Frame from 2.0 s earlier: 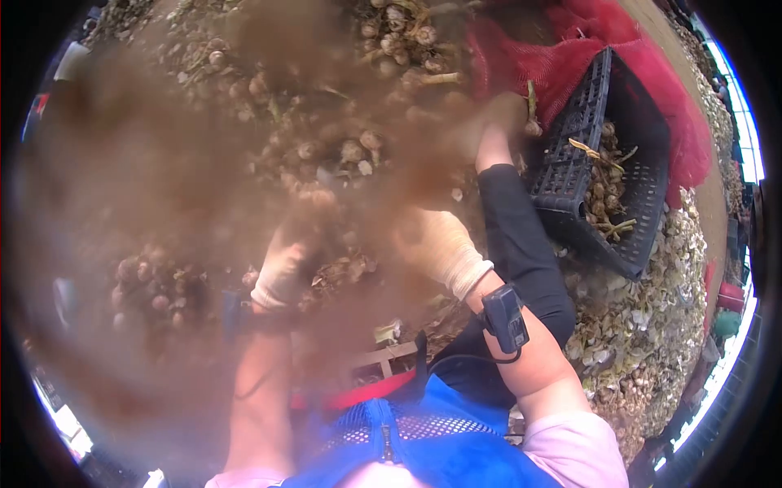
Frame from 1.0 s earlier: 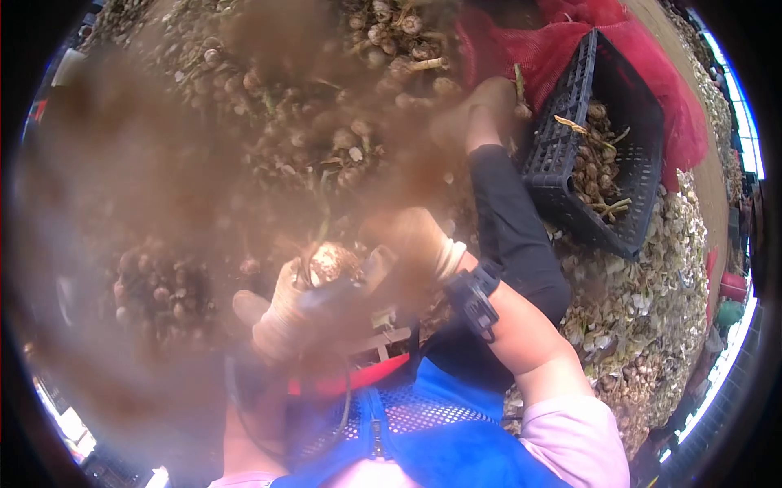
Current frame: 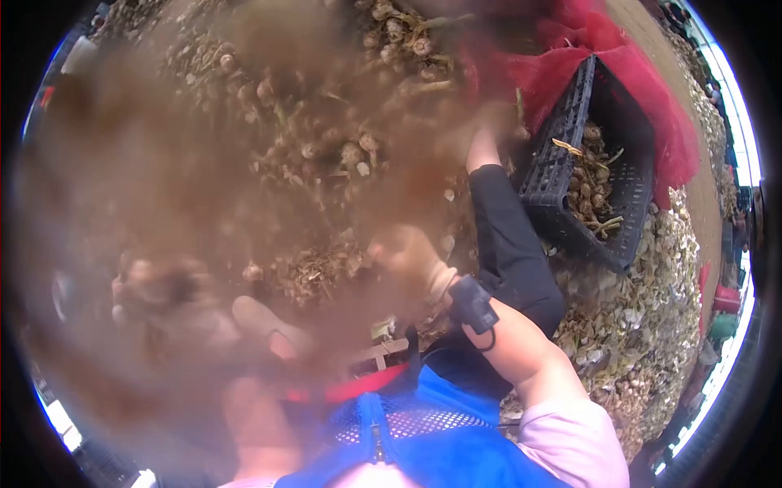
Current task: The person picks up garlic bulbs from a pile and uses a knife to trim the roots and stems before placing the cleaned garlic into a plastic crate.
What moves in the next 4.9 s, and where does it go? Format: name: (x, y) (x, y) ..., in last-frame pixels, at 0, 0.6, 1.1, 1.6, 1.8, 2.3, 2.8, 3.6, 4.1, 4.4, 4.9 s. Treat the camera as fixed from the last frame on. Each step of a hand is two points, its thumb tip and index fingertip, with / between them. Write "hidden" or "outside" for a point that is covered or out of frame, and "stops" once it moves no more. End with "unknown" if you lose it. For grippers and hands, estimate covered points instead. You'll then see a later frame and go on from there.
curved metal knife: hidden (378, 169) (325, 271) (353, 198) (355, 193) (360, 182) (365, 171) (342, 265) hidden hidden hidden
garlic bulb: hidden (349, 180) (313, 245) (308, 275) (277, 238) hidden hidden hidden hidden hidden hidden
garlic bulb: hidden hidden hidden hidden hidden hidden hidden (330, 244) (318, 276) (287, 254) (124, 288)
left hand: (149, 274)/(151, 246) (364, 194)/(353, 174) (339, 272)/(319, 228) (299, 297)/(311, 251) (258, 259)/(271, 222) (151, 269)/(163, 262) (317, 185)/(306, 165) (343, 276)/(343, 242) (333, 302)/(324, 253) (262, 248)/(285, 214) (116, 279)/(123, 252)
right hand: (373, 245)/(374, 246) (396, 212)/(402, 204) (370, 258)/(371, 249) (385, 231)/(389, 220) (375, 240)/(379, 232) (360, 261)/(359, 255) (372, 214)/(378, 212) (376, 261)/(375, 248) (389, 232)/(393, 223) (365, 244)/(366, 239) (368, 245)/(373, 245)

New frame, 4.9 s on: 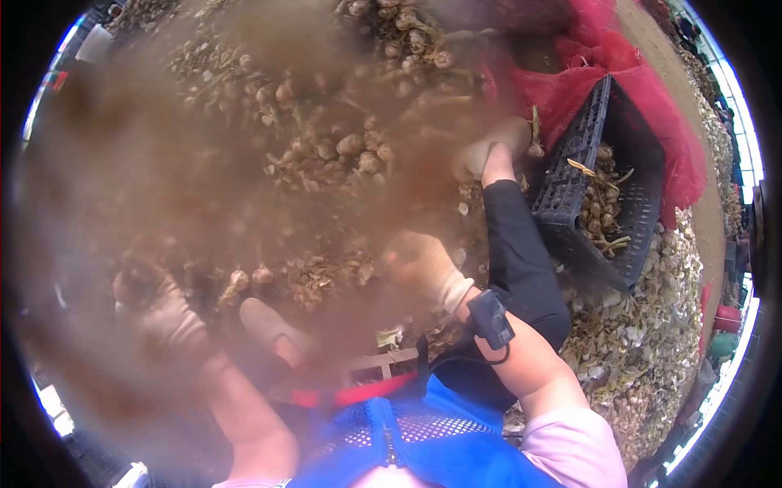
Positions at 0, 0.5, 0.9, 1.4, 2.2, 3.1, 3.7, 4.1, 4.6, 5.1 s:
curved metal knife: hidden (390, 182) (372, 227) (361, 276) (399, 173) (392, 185) (389, 190) (378, 236) (373, 270) (391, 219)
garlic bulb: hidden hidden (349, 220) (355, 249) (357, 258) hidden hidden hidden hidden hidden
garlic bulb: hidden hidden hidden hidden hidden hidden hidden (347, 209) (367, 243) (362, 301)
left hand: (126, 276)/(134, 249) (336, 183)/(332, 170) (354, 241)/(355, 205) (372, 276)/(368, 239) (377, 279)/(358, 214) (211, 233)/(192, 218) (314, 186)/(311, 171) (366, 242)/(366, 215) (384, 274)/(375, 235) (379, 312)/(371, 271)
right hand: (387, 256)/(391, 257) (406, 224)/(413, 211) (411, 251)/(408, 232) (404, 281)/(406, 263) (392, 251)/(378, 228) (410, 245)/(415, 238) (414, 226)/(420, 217) (412, 253)/(412, 237) (417, 272)/(419, 259) (411, 250)/(409, 242)

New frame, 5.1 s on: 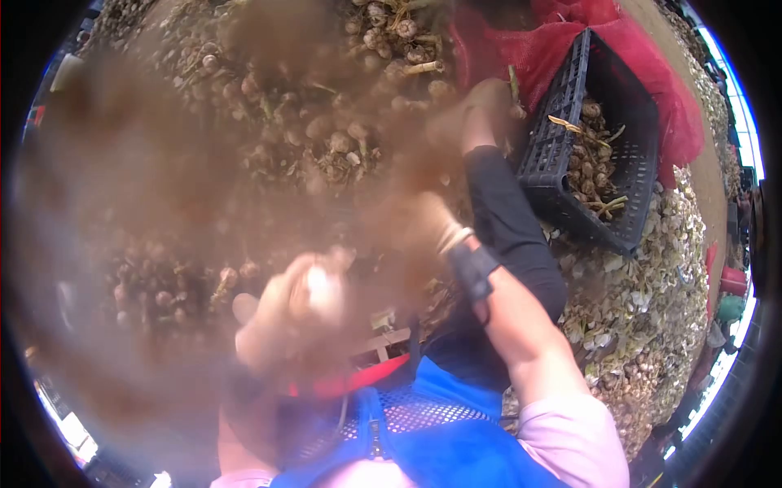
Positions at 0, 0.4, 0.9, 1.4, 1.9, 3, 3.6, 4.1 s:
curved metal knife: (342, 198) (353, 144) (329, 240) (367, 177) (338, 186) hidden hidden hidden
garlic bulb: (321, 288) (341, 230) (299, 234) hidden hidden hidden hidden hidden
garlic bulb: hidden hidden hidden hidden (282, 161) (291, 271) (239, 252) hidden
left hand: (340, 299)/(330, 255) (342, 249)/(312, 188) (319, 232)/(317, 213) (205, 183)/(197, 169) (291, 168)/(282, 152) (317, 290)/(315, 244) (188, 253)/(194, 264) (271, 201)/(276, 174)
right hand: (383, 228)/(379, 220) (338, 248)/(330, 208) (356, 248)/(352, 228) (361, 206)/(371, 209) (364, 213)/(367, 201) (381, 213)/(387, 210) (340, 247)/(342, 245) (344, 212)/(349, 211)

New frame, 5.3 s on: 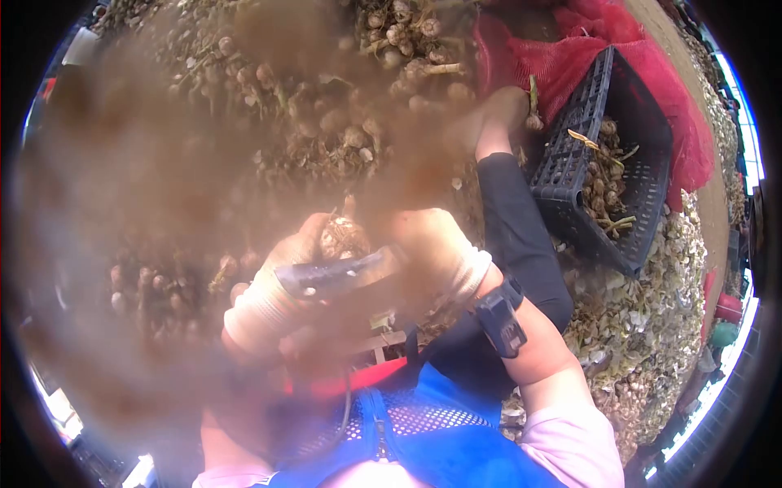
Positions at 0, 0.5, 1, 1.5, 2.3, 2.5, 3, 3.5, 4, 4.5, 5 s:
curved metal knife: (349, 272) (365, 184) (361, 149) (363, 182) (391, 187) (364, 172) (330, 241) (390, 137) (346, 242) (323, 291) (357, 305)
garlic bulb: (342, 240) (308, 295) (336, 235) (303, 229) hidden hidden hidden hidden hidden hidden hidden
garlic bulb: hidden hidden hidden hidden hidden hidden (314, 207) (342, 241) (311, 250) (321, 258) (341, 287)
left hand: (356, 279)/(346, 224) (313, 336)/(320, 287) (365, 270)/(340, 208) (317, 224)/(322, 206) (292, 133)/(286, 121) (333, 126)/(316, 118) (340, 261)/(319, 195) (365, 272)/(353, 213) (346, 278)/(327, 221) (328, 296)/(322, 253) (340, 273)/(351, 277)
right hand: (391, 254)/(382, 235) (395, 212)/(401, 206) (360, 238)/(349, 227) (371, 241)/(372, 215) (383, 209)/(393, 203) (383, 207)/(390, 192) (376, 251)/(374, 222) (367, 249)/(359, 215) (380, 259)/(376, 231) (374, 284)/(373, 258) (388, 270)/(375, 256)

